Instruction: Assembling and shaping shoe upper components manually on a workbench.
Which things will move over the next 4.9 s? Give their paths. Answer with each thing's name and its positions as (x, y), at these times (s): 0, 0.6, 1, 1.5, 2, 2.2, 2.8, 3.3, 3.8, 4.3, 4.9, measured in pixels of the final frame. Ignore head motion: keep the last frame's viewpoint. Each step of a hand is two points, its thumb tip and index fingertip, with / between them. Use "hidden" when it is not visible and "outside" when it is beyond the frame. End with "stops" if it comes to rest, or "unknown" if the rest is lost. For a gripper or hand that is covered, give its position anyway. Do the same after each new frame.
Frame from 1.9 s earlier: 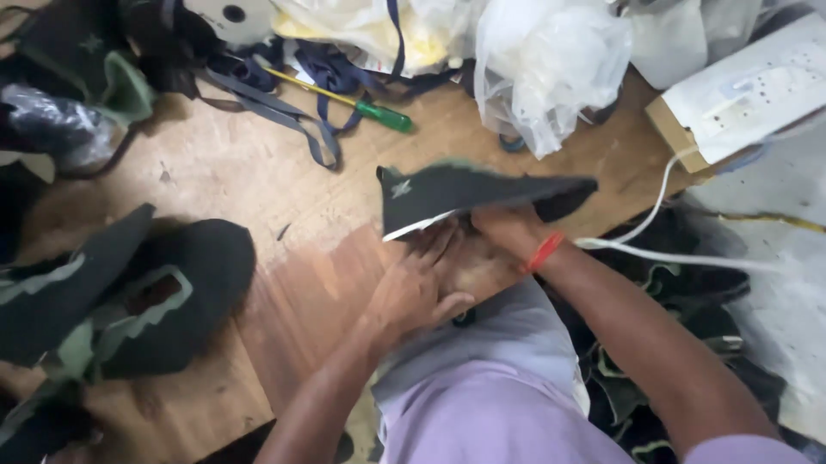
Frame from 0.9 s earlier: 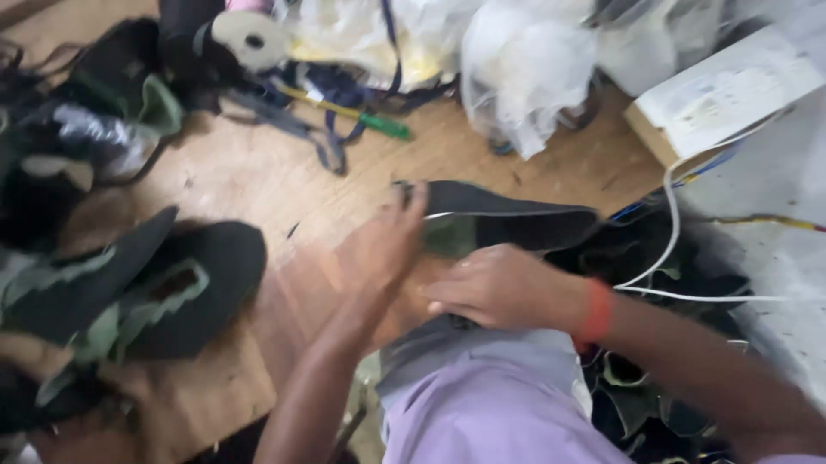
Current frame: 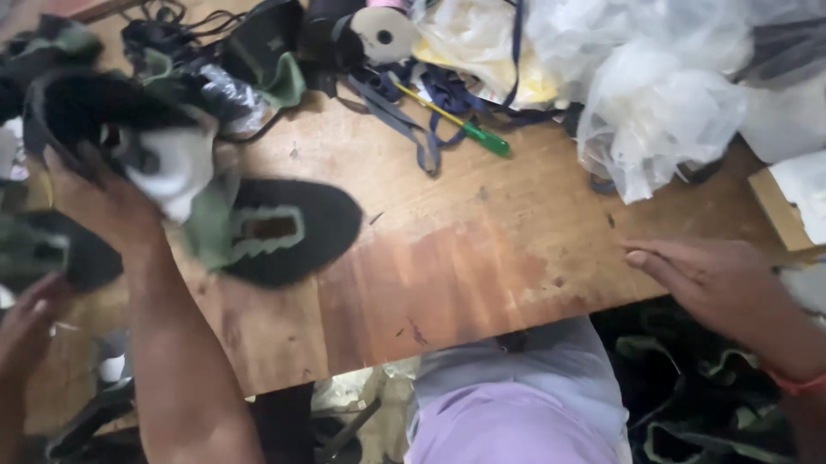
black shoe upper with green trim: (123, 139) (369, 99) (541, 280) (525, 309) (485, 217) (481, 211) (515, 169) (513, 197) (504, 203) (524, 165) (533, 192)
black shoe upper with green trim: (274, 232) (375, 185) (288, 149) stops
left hand: (96, 164)/(63, 140) (345, 158)/(347, 125) (422, 231)/(430, 222) (486, 226)/(471, 178) (511, 316)/(519, 297) (491, 254)/(501, 224) (486, 222)/(493, 204) (485, 243)/(489, 228) (519, 249)/(510, 222) (517, 244)/(505, 209) (521, 219)/(522, 205)
right hand: (635, 268)/(631, 249) (521, 267)/(548, 215) (574, 270)/(562, 229) (565, 277)/(530, 243) (552, 220)/(525, 201) (547, 236)/(544, 231) (531, 208)/(519, 189) (519, 233)/(523, 214) (495, 232)/(502, 231) (517, 194)/(526, 194) (533, 216)/(532, 209)

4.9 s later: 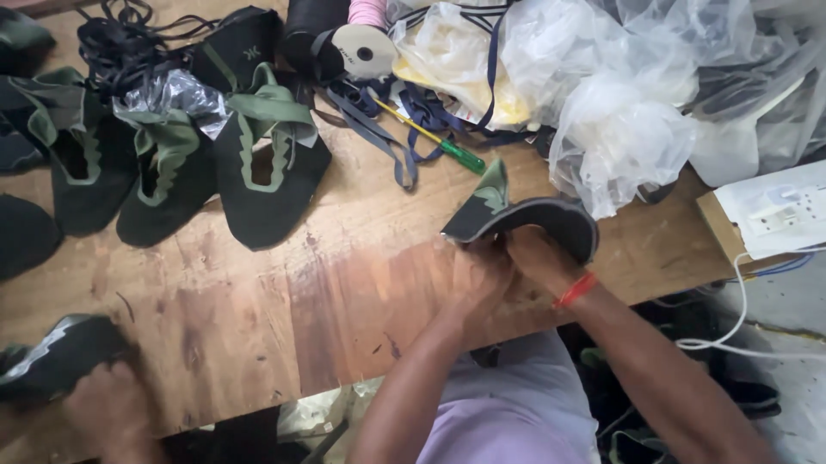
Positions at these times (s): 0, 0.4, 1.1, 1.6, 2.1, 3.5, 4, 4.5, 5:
black shoe upper with green trim: (516, 219) (515, 237) (544, 242) (507, 242) (483, 230) (509, 212) (508, 248) (507, 242) (511, 229)
left hand: (507, 246)/(508, 232) (507, 251)/(507, 232) (479, 230)/(482, 226) (483, 272)/(498, 256) (483, 272)/(476, 238) (495, 251)/(500, 233) (482, 293)/(494, 261) (472, 314)/(463, 319) (530, 354)/(523, 351)
right hand: (517, 243)/(515, 236) (509, 244)/(505, 228) (519, 264)/(512, 244) (504, 273)/(505, 252) (505, 274)/(500, 257) (523, 265)/(519, 238) (507, 294)/(505, 264) (522, 297)/(519, 248) (475, 282)/(477, 247)

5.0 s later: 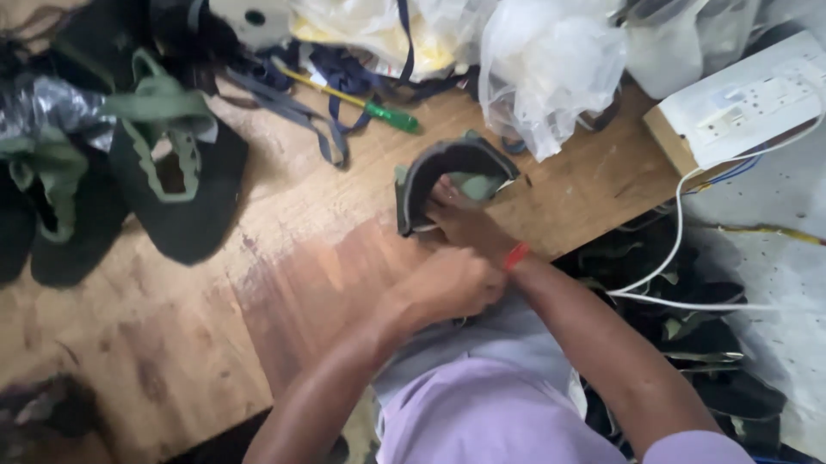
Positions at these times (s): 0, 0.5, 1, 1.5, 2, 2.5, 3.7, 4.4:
black shoe upper with green trim: (452, 174) (375, 194) (392, 178) (413, 176) (420, 180) (391, 184) (407, 182) (404, 178)
left hand: (491, 297)/(485, 295) (381, 216)/(387, 204) (425, 190)/(413, 170) (436, 173)/(430, 169) (444, 203)/(442, 197) (407, 197)/(411, 190) (437, 187)/(428, 171) (422, 180)/(423, 165)
right hand: (425, 236)/(420, 200) (436, 197)/(448, 201) (433, 183)/(426, 170) (453, 182)/(445, 165) (460, 189)/(454, 172) (451, 193)/(450, 189) (453, 180)/(447, 171) (455, 197)/(447, 189)

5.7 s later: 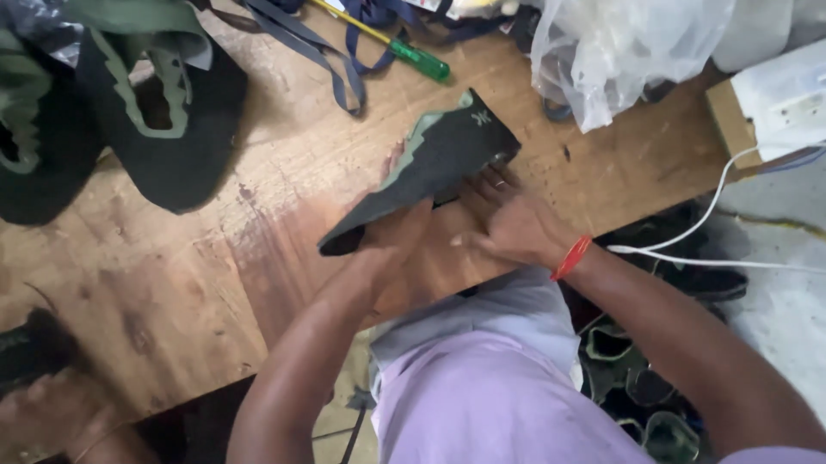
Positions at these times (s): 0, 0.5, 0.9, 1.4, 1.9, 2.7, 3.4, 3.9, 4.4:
black shoe upper with green trim: (426, 168) (424, 163) (433, 163) (422, 184) (485, 170) (495, 162) (498, 158) (499, 171) (497, 178)
left hand: (419, 188)/(420, 149) (446, 187)/(425, 150) (461, 209)/(451, 181) (483, 212)/(491, 175) (436, 194)/(422, 163) (440, 179)/(438, 141) (449, 185)/(435, 179) (441, 218)/(446, 189) (479, 234)/(469, 192)
right hand: (457, 240)/(465, 184) (458, 202)/(457, 186) (450, 190)/(454, 186) (470, 153)/(448, 123) (457, 209)/(434, 174) (447, 182)/(456, 136) (479, 173)/(472, 144) (490, 197)/(468, 156) (493, 227)/(472, 212)

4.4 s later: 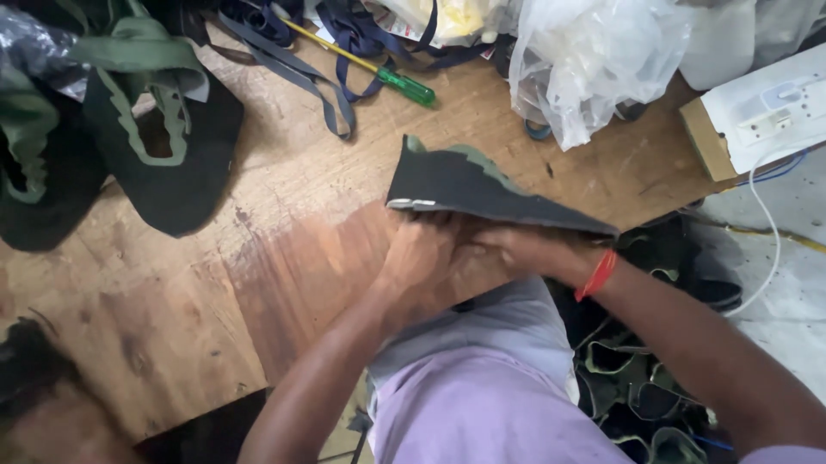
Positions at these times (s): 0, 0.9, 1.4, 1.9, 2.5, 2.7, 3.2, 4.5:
black shoe upper with green trim: (484, 193) (477, 194) (542, 190) hidden hidden hidden hidden hidden
black shoe upper with green trim: (160, 133) (160, 133) (160, 133) (160, 133) (160, 133) (167, 129) (425, 240) (532, 328)
left hand: (470, 248)/(459, 208) (453, 271)/(466, 232) (457, 221)/(469, 156) (549, 218)/(543, 150) (278, 120)/(215, 76) (221, 152)/(173, 130) (436, 219)/(427, 238) (445, 281)/(452, 261)
right hand: (482, 241)/(461, 227) (472, 222)/(448, 199) (431, 381)/(421, 363) (520, 217)/(516, 203) (505, 224)/(499, 204) (506, 215)/(500, 190) (514, 234)/(547, 182) (557, 287)/(539, 251)

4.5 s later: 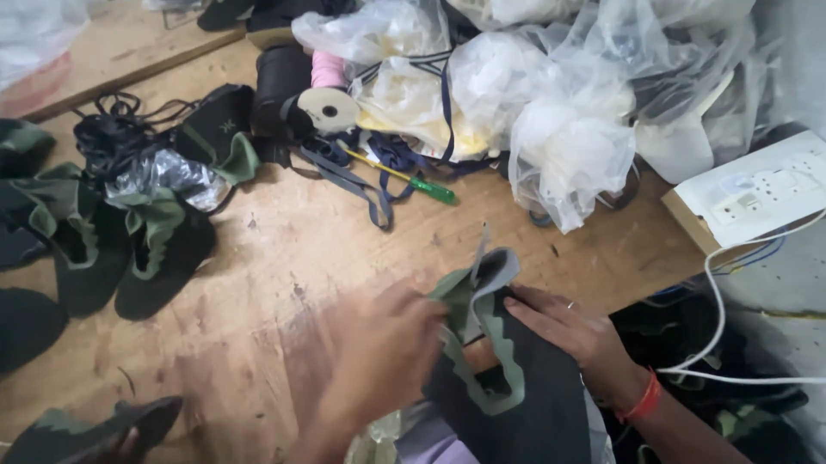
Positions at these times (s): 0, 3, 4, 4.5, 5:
black shoe upper with green trim: (503, 361) hidden (481, 251) (484, 245) (475, 256)

